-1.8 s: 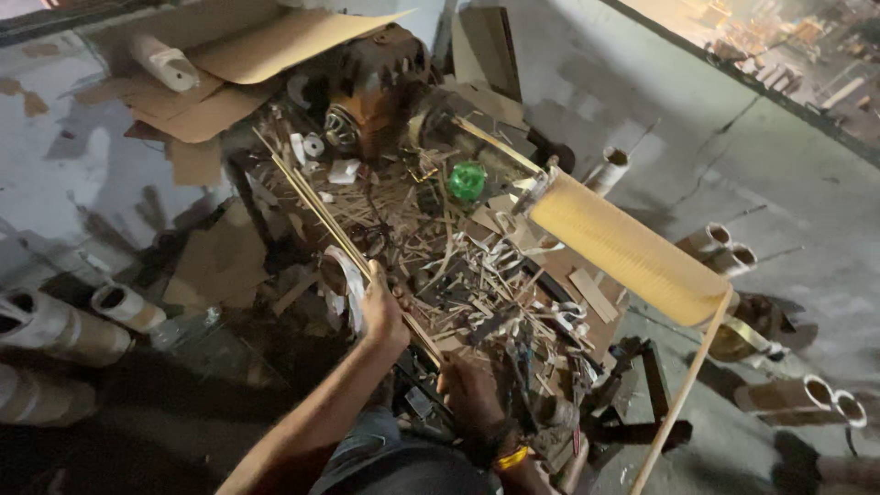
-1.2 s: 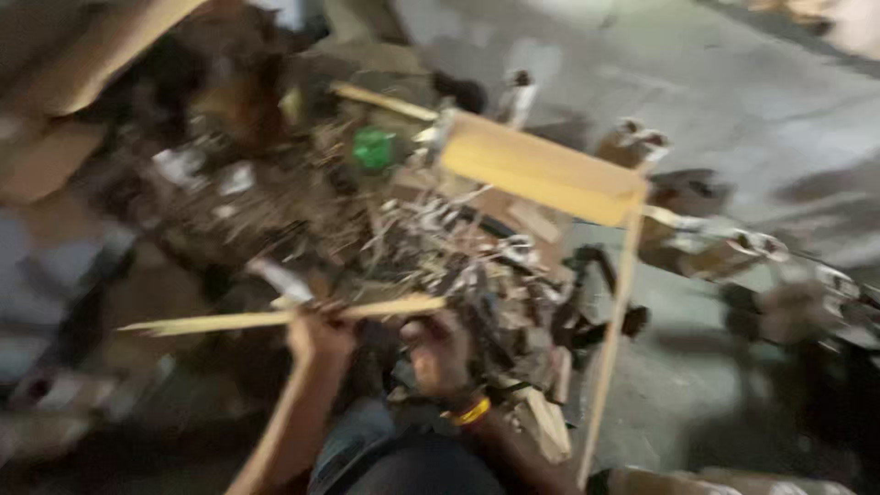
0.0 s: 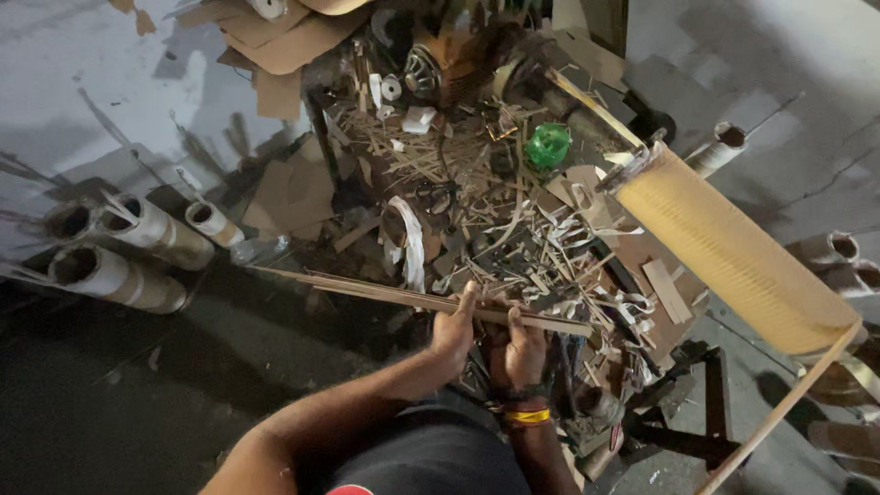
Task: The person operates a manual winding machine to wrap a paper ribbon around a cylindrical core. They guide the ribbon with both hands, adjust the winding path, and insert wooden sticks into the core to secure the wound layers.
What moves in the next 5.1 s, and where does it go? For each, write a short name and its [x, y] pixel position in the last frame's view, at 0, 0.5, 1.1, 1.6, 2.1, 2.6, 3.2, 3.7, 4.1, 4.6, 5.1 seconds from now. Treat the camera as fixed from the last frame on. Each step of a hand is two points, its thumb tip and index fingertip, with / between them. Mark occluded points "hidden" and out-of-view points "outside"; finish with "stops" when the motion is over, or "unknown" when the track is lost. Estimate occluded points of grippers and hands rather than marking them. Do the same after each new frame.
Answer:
bundle of thin tan strips: [426, 301] [463, 247] [460, 221] [449, 228] [475, 266] [490, 320] [494, 344] [489, 348] [491, 345] [494, 340] [500, 339]
left hand: [473, 287]/[478, 306] [492, 236]/[497, 256] [462, 220]/[464, 228] [468, 235]/[483, 220] [474, 264]/[483, 263] [474, 316]/[485, 313] [474, 351]/[485, 353] [483, 350]/[485, 354] [486, 347]/[492, 348] [490, 342]/[496, 341] [492, 341]/[497, 347]
right hand: [514, 311]/[501, 302] [522, 268]/[516, 260] [512, 225]/[502, 218] [519, 231]/[510, 242] [526, 255]/[517, 258] [538, 314]/[534, 313] [554, 334]/[639, 327] [546, 335]/[612, 327] [554, 334]/[602, 330] [556, 333]/[588, 321] [554, 332]/[593, 324]

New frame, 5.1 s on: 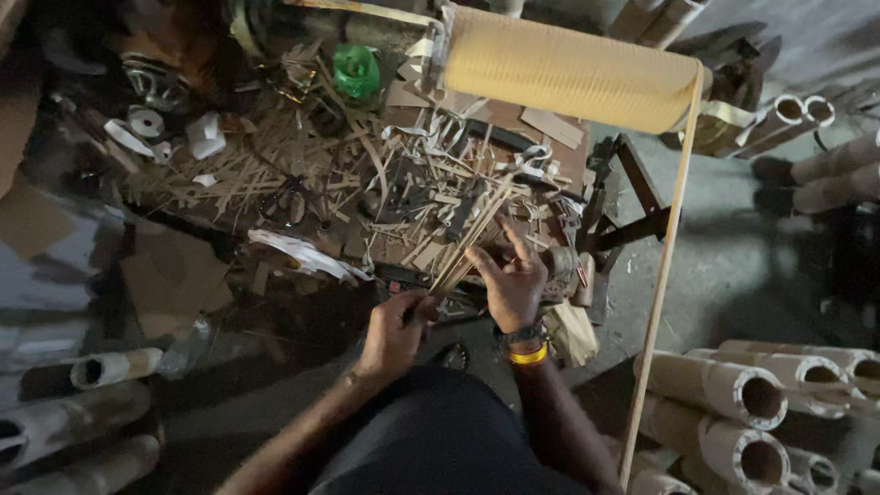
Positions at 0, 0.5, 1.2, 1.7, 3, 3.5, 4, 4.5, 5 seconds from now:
right hand: [473, 254]/[501, 222] [490, 254]/[506, 222] [494, 256]/[510, 226] [494, 256]/[511, 227] [499, 251]/[515, 224] [501, 249]/[516, 221] [506, 252]/[526, 225] stops

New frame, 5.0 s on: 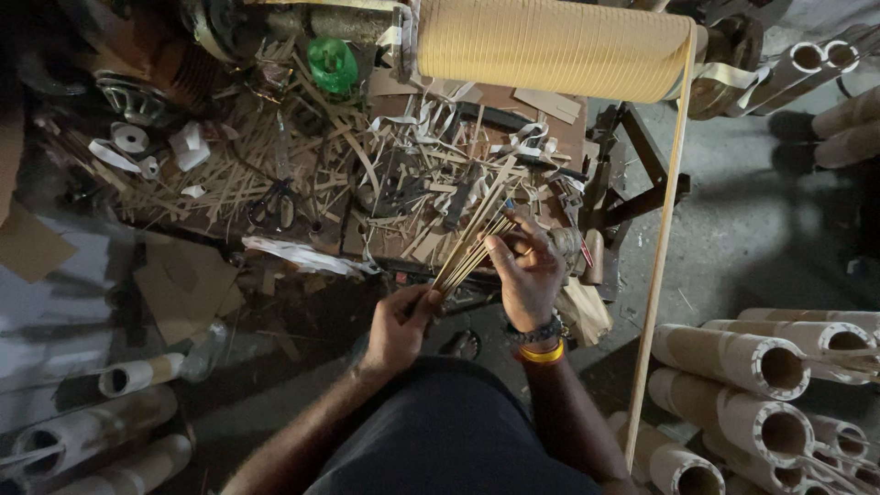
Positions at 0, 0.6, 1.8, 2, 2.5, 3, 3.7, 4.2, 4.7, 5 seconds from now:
left hand: [436, 297]/[444, 296] [435, 298]/[443, 298] [432, 296]/[442, 287] [428, 297]/[439, 292] [430, 308]/[434, 302] [431, 308]/[436, 309] [438, 292]/[436, 290] [435, 293]/[435, 288] [448, 276]/[451, 269] [457, 268]/[464, 263]
right hand: [494, 243]/[512, 215] [492, 244]/[512, 212] [488, 242]/[503, 214] [490, 243]/[507, 213] [511, 230]/[530, 201] [503, 233]/[523, 202] [504, 234]/[531, 202] [503, 229]/[520, 204] [498, 232]/[500, 217] [494, 235]/[506, 210]

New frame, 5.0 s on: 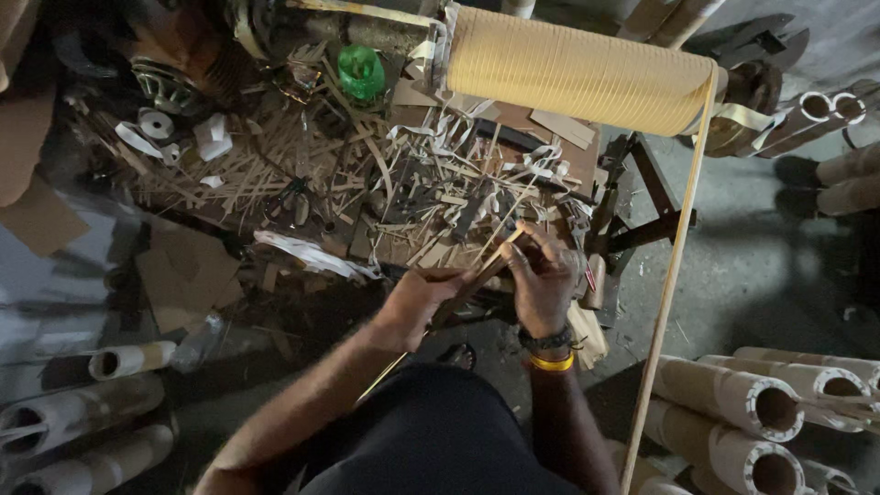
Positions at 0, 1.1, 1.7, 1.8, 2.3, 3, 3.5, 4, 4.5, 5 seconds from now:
bundle of thin tan strips: [437, 313] [423, 286] [407, 267] [399, 264] [381, 255] [416, 326] [416, 313] [457, 302] [502, 272] [538, 249]
single thin tan strip: [461, 279] [464, 243] [284, 224] [259, 201] [261, 175] stops
left hand: [466, 279]/[472, 275] [453, 270]/[453, 259] [301, 209]/[291, 205] [331, 196]/[305, 167] [414, 245]/[420, 227] [452, 312]/[463, 296] [462, 311]/[476, 285] [507, 316]/[516, 265] [531, 276]/[548, 249] [558, 234]/[566, 233]
right hand: [506, 250]/[519, 227] [487, 235]/[493, 214] [486, 183]/[492, 167] [483, 182]/[484, 170] [462, 198]/[480, 167] [511, 275]/[512, 253] [544, 271]/[541, 262] [564, 257]/[575, 238] [585, 224]/[582, 218] [586, 225]/[585, 215]

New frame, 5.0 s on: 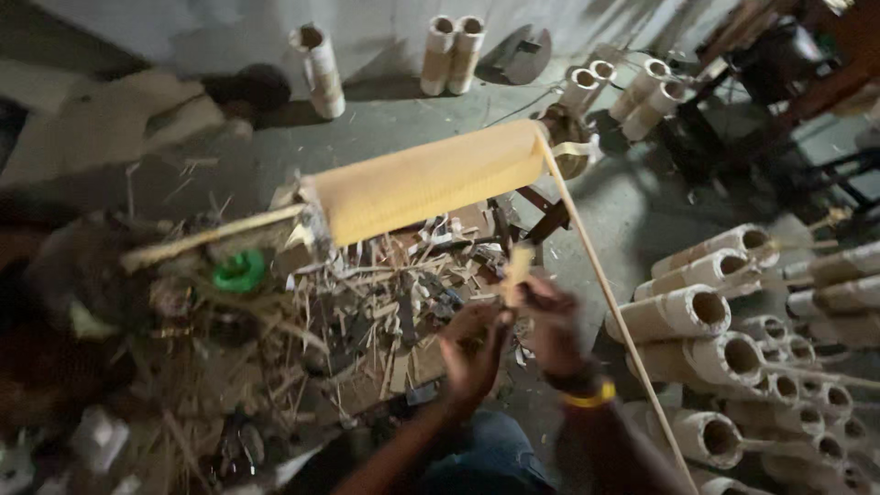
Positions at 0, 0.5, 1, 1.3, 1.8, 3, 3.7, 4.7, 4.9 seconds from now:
bundle of thin tan strips: [495, 337] [810, 195] [498, 256] [483, 245] [479, 235] [479, 235] [481, 276] [422, 378] [425, 389]
left hand: [502, 315]/[507, 310] [400, 302]/[400, 295] [460, 190]/[460, 178] [429, 161]/[426, 152] [429, 164]/[427, 156] [504, 220]/[481, 171] [468, 257]/[449, 221] [429, 360]/[433, 370] [425, 379]/[431, 373]
right hand: [520, 295]/[513, 287] [869, 129]/[866, 120] [503, 266]/[503, 253] [483, 253]/[487, 237] [490, 251]/[495, 228] [492, 261]/[499, 230] [485, 285]/[491, 276] [657, 298]/[650, 271] [501, 338]/[500, 310]

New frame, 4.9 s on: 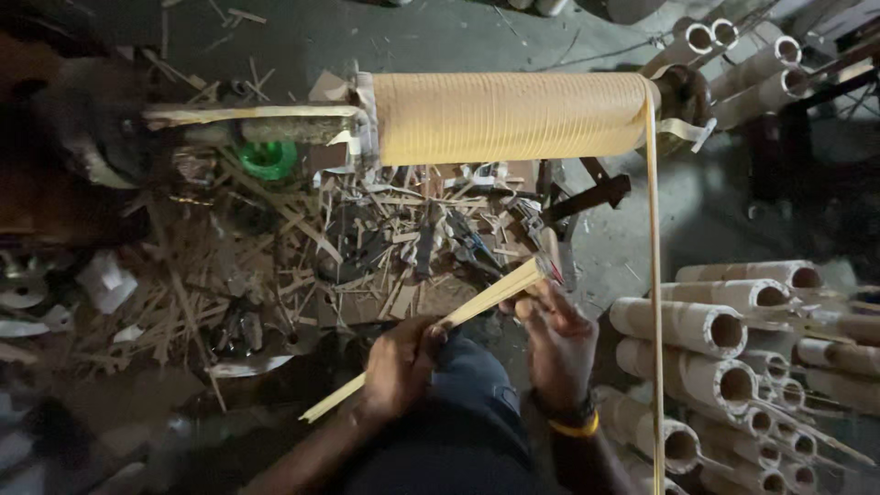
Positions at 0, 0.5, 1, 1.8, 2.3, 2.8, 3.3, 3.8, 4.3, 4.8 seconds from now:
bundle of thin tan strips: [433, 333] [425, 328] [437, 321] [437, 318] [332, 295] [400, 78] outside outside outside outside
left hand: [435, 324]/[442, 318] [421, 320]/[428, 322] [427, 315]/[437, 312] [438, 316]/[449, 304] [418, 294]/[415, 284] [446, 232]/[478, 196] [558, 89]/[569, 64] [524, 86]/[541, 55] [514, 88]/[532, 64] [498, 90]/[526, 95]
right hand: [526, 309]/[533, 279] [524, 285]/[525, 262] [539, 288]/[550, 259] [545, 281]/[552, 253] [504, 282]/[522, 233] [480, 234]/[466, 245] [517, 122]/[518, 126] [515, 90]/[507, 83] [510, 103]/[508, 92] [531, 160]/[531, 150]

